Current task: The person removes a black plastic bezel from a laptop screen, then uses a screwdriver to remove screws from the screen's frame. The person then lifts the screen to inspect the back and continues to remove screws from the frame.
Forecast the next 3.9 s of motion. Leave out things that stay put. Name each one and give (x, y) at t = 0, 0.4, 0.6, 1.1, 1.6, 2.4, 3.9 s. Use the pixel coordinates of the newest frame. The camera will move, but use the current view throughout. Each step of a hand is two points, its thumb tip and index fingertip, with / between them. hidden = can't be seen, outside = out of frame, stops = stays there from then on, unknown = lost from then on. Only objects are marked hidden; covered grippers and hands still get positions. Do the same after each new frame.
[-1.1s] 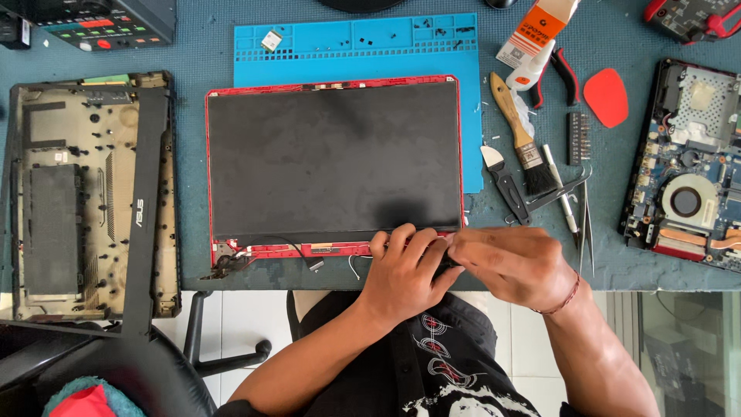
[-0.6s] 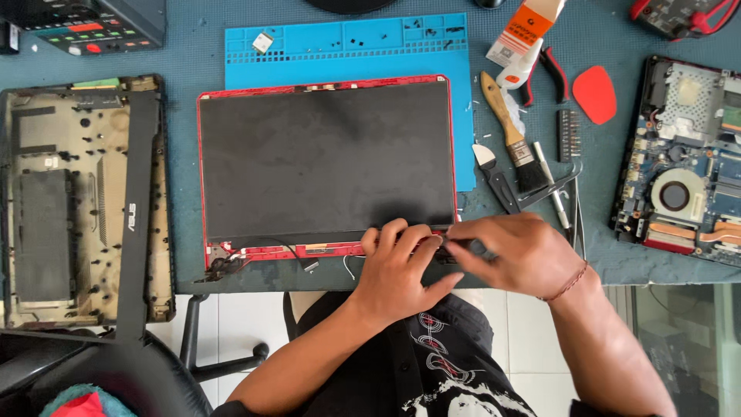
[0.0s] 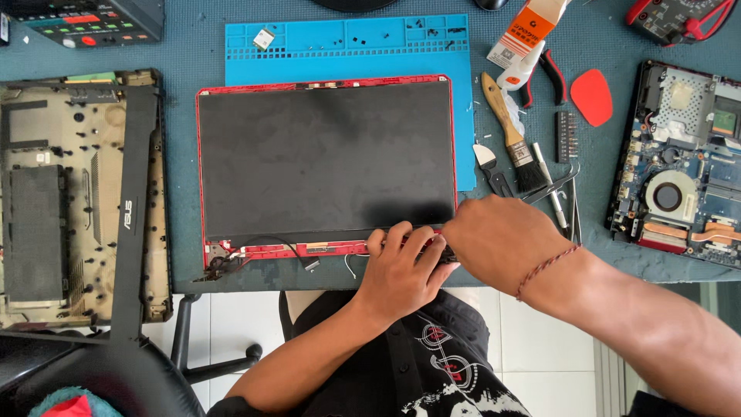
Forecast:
thin white antenna wire: (348, 265) (348, 265) (348, 265) (348, 265) (350, 246) (350, 226) (350, 226)
left hand: (455, 259)/(441, 242) (455, 259)/(440, 238) (456, 259)/(441, 238) (435, 255)/(446, 227) (445, 235)/(433, 254) (438, 271)/(437, 244) (441, 259)/(433, 236)

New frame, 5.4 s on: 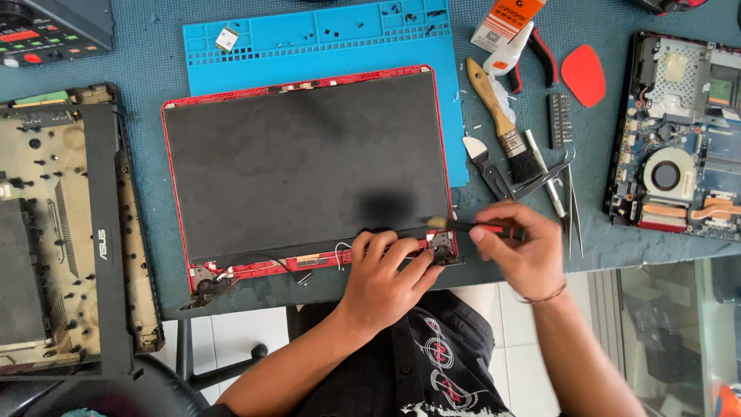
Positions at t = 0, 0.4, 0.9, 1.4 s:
black-handled screwdriver: (480, 228) (503, 222) (501, 226) (493, 232)
thin white antenna wire: (340, 248) (340, 248) (340, 248) (351, 214)
left hand: (442, 262)/(429, 256) (447, 261)/(432, 253) (459, 281)/(434, 248) (434, 253)/(438, 249)
right hand: (474, 231)/(480, 217) (523, 213)/(530, 206) (523, 215)/(532, 214) (507, 225)/(523, 220)

